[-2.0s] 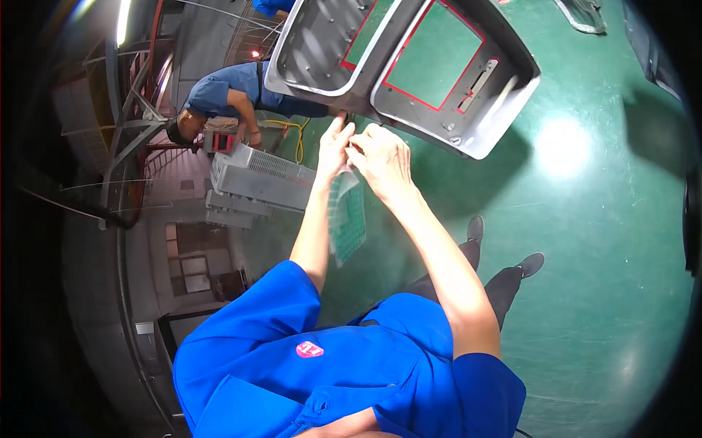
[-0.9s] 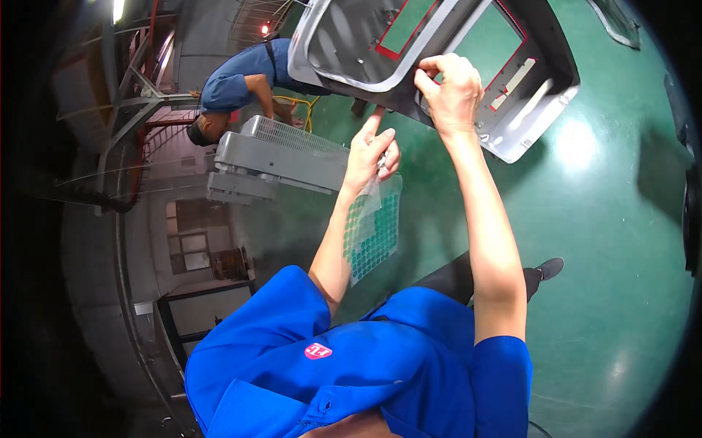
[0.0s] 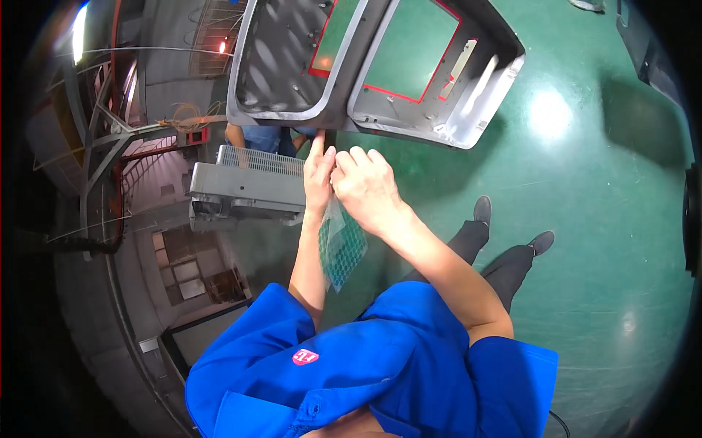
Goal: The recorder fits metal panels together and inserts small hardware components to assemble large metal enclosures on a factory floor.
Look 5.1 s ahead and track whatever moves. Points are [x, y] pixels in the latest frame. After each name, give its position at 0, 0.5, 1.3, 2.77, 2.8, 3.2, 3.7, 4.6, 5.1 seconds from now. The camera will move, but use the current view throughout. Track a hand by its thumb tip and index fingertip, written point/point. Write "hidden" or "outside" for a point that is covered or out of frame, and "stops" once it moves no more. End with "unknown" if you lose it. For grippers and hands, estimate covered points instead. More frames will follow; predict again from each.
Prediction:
clear sheet of green dot stickers: [342, 245] [340, 248] [344, 240] [346, 238] [347, 234] [351, 241] [342, 254] [285, 233] [287, 235]
bunch of small metal fasteners: hidden hidden [327, 186] [335, 190] [335, 187] [335, 191] [314, 190] [278, 187] [281, 189]
left hand: [333, 148]/[321, 125] [326, 161]/[313, 139] [323, 161]/[312, 140] [327, 166]/[316, 152] [327, 164]/[316, 150] [325, 170]/[315, 161] [309, 177]/[298, 167] [278, 164]/[278, 147] [279, 167]/[278, 153]
right hand: [342, 182]/[342, 174] [333, 180]/[335, 169] [388, 57]/[383, 49] outside outside [335, 137]/[335, 129] [304, 184]/[299, 178] [315, 3]/outside [309, 6]/[312, 1]

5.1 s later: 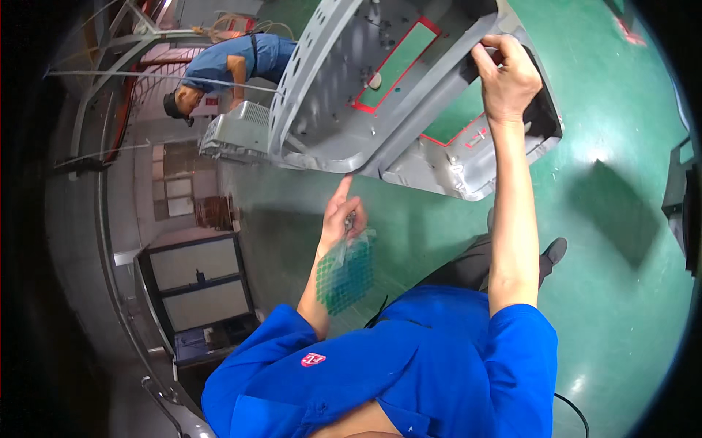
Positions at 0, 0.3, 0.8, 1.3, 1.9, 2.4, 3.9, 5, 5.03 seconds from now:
clear sheet of green dot stickers: [346, 274] [366, 298] [489, 264] [499, 241] [453, 208] [445, 300] [633, 369] hidden hidden
bunch of small metal fasteners: [349, 221] [375, 247] [526, 196] [500, 161] [460, 116] [493, 244] hidden hidden hidden
left hand: [355, 199]/[352, 173] [384, 221]/[392, 199] [534, 160]/[551, 166] [535, 145]/[547, 150] [456, 80]/[483, 75] [508, 215]/[524, 221] unknown
right hand: [478, 44]/[485, 43] [456, 84]/[469, 70] [537, 195]/[540, 182] [570, 139]/[571, 127] [525, 76]/[531, 75] [557, 155]/[562, 151] unknown

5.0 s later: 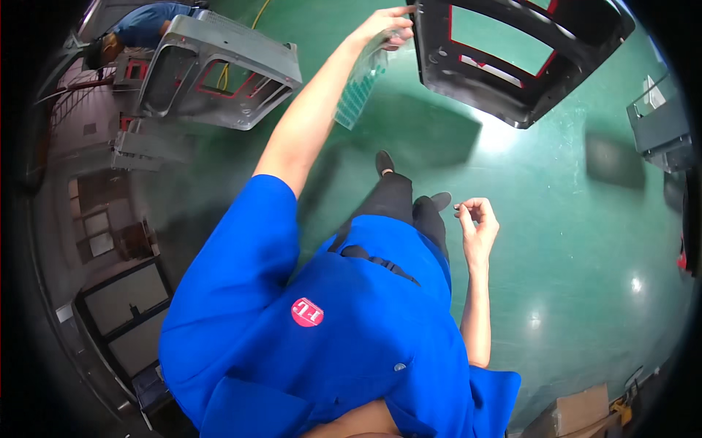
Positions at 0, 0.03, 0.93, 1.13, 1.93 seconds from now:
clear sheet of green dot stickers: [361, 85] [361, 85] [378, 95] [370, 100] [363, 148]
bunch of small metal fasteners: hidden hidden [408, 48] [406, 53] [407, 104]
dark metal enclosure with red-edged openings: [516, 49] [515, 48] [513, 21] [512, 27] [474, 40]
left hand: [411, 28]/[419, 11] [410, 26]/[419, 10] [416, 38]/[419, 28] [415, 43]/[418, 33] [425, 91]/[428, 85]
right hand: [463, 206]/[465, 207] [465, 204]/[467, 204] [459, 150]/[453, 146] [448, 162]/[448, 159] [442, 182]/[441, 179]

